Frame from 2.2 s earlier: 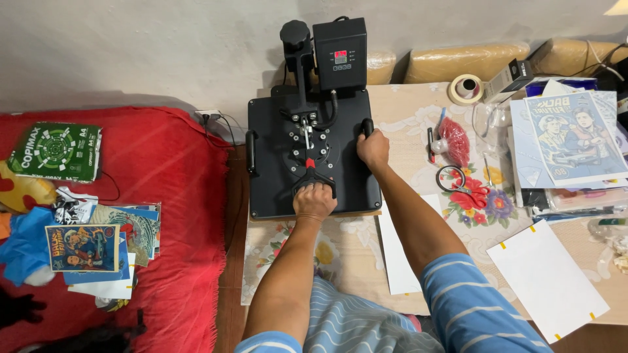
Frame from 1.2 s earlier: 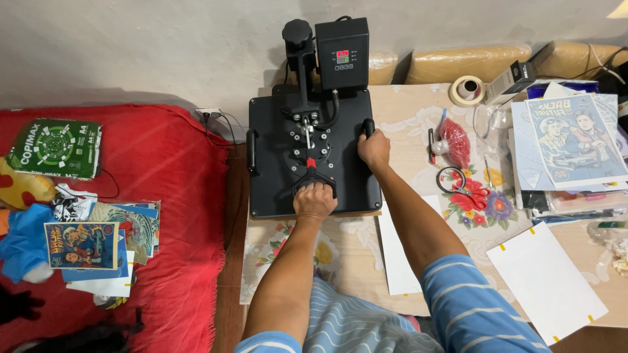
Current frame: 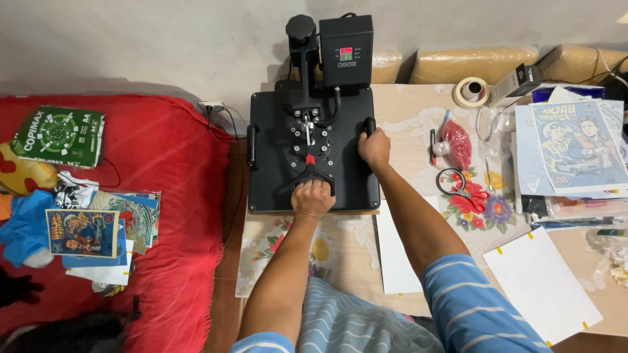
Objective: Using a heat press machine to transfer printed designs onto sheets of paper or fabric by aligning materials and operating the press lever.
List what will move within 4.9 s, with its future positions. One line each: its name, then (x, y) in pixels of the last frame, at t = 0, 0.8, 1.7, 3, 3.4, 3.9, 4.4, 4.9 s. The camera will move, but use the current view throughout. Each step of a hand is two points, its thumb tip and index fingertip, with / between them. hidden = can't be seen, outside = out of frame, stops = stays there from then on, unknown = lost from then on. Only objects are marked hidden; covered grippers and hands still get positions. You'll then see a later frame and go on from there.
black swing-away heat press: (312, 147) (314, 151) (314, 147) (332, 151) (369, 127) (385, 95) (382, 100) (382, 100)
brown Teflon sheet: hidden hidden hidden (266, 245) (266, 245) (266, 245) (266, 245) (288, 203)
left hand: (332, 178)/(324, 192) (344, 175)/(324, 194) (326, 4)/(307, 26) (270, 158)/(274, 167) (349, 165)/(352, 171) (406, 146)/(396, 139) (265, 192)/(262, 190) (249, 208)/(250, 208)
right hand: (365, 134)/(371, 138) (367, 133)/(374, 137) (364, 133)/(370, 142) (390, 287)/(391, 287) (393, 292)/(391, 295) (401, 308)/(398, 311) (382, 231)/(386, 228) (376, 205)/(375, 207)

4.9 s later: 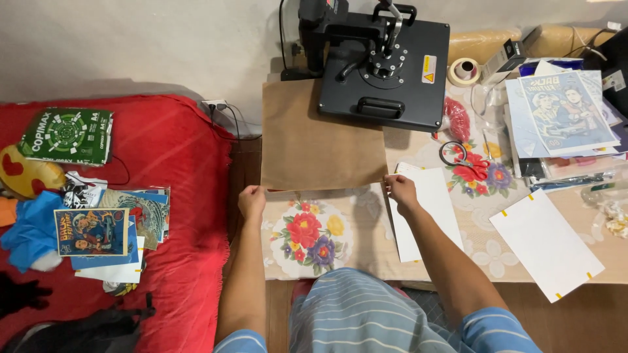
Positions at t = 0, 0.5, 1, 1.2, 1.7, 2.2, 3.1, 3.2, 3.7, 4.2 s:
brown Teflon sheet: (322, 138) (311, 184) (323, 255) (331, 262) (329, 241) (331, 236) stops
white sheet with yellow tape: hidden (319, 135) (319, 135) (319, 135) (319, 135) (319, 135) (316, 131) (302, 126) (300, 133) (304, 169)
left hand: (263, 187)/(263, 187) (252, 242)/(252, 242) (266, 295)/(267, 296) (261, 297)/(266, 305) (272, 206)/(269, 209) (284, 186)/(283, 185) (271, 151)/(268, 160) (266, 146)/(267, 155) (260, 158)/(259, 151) (280, 226)/(276, 225)
right hand: (385, 176)/(384, 178) (400, 237)/(399, 240) (395, 296)/(394, 302) (409, 303)/(409, 310) (396, 207)/(392, 210) (363, 183)/(365, 183) (345, 168)/(346, 173) (322, 166)/(319, 173) (310, 237)/(306, 236) (324, 232)/(330, 233)

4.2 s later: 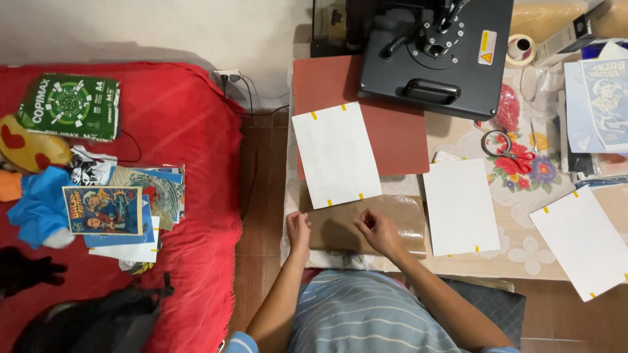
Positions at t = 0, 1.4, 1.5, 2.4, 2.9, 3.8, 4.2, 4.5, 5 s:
white sheet with yellow tape: (336, 155) (337, 157) (338, 157) (336, 160) (353, 253) (369, 233) stops
white sheet with yellow tape: (584, 242) (584, 242) (584, 242) (584, 242) (584, 242) (584, 242) (590, 248) (597, 287) (459, 199)
left hand: (306, 214)/(301, 212) (324, 215)/(323, 212) (323, 214)/(323, 212) (320, 229)/(318, 215) (307, 243)/(310, 236) (352, 255)/(347, 245) (483, 285)/(477, 279) (521, 250)/(510, 251) (429, 209)/(395, 168)
right hand: (356, 223)/(361, 224) (335, 206)/(331, 199) (335, 206)/(331, 199) (349, 208)/(354, 199) (402, 258)/(407, 255) (563, 299)/(563, 302) (602, 294)/(604, 292) (564, 313)/(581, 304) (498, 262)/(500, 246)

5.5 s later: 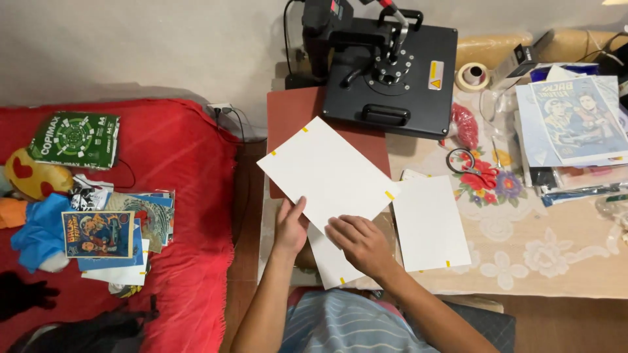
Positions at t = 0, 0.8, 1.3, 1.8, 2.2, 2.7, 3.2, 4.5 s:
brown Teflon sheet: (319, 250) (319, 250) (319, 250) (319, 250) (319, 250) (319, 250) (307, 247) (324, 251)
white sheet with yellow tape: (336, 263) (336, 263) (336, 263) (336, 263) (336, 263) (336, 263) (335, 237) (332, 223)
white sheet with yellow tape: (329, 179) (294, 183) (323, 191) (329, 155) (326, 145) (317, 135) stops
left hand: (303, 197)/(298, 184) (264, 186)/(273, 171) (288, 195)/(283, 186) (294, 151)/(292, 143) (291, 139)/(286, 133) (275, 249)/(270, 253) (248, 266)/(248, 266) (223, 266)/(218, 276)
right hand: (339, 235)/(326, 227) (319, 223)/(308, 206) (335, 224)/(335, 226) (347, 191)/(343, 195) (367, 206)/(366, 211) (374, 251)/(384, 252) (374, 258)/(381, 254) (416, 266)/(414, 281)

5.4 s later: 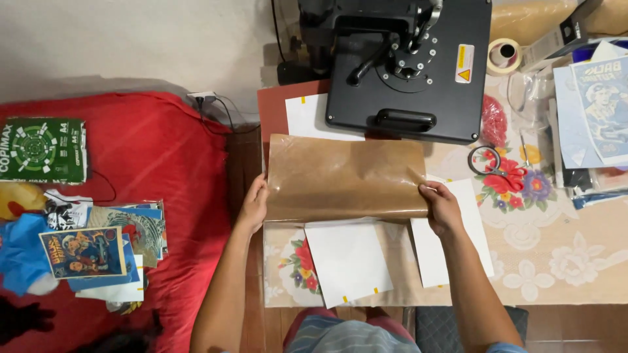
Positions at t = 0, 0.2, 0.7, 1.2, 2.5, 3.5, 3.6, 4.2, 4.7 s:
black swing-away heat press: (408, 71) (408, 71) (408, 71) (408, 71) (403, 96) (332, 144) (333, 146) (327, 146) (326, 150)
brown Teflon sheet: (346, 178) (340, 176) (338, 172) (335, 154) (328, 156) hidden hidden hidden hidden
left hand: (265, 190)/(265, 192) (262, 175)/(266, 175) (260, 143)/(262, 145) (258, 131)/(257, 132) (413, 150)/(404, 145) (280, 166)/(256, 148) (285, 159)/(261, 140) outside (407, 29)/(338, 58)
right hand: (421, 186)/(423, 183) (420, 176)/(420, 172) (420, 169)/(428, 164) (411, 175)/(421, 171) (448, 278)/(443, 277) (391, 108)/(401, 80) (380, 99)/(388, 63) (376, 85)/(372, 46) (381, 85)/(369, 48)

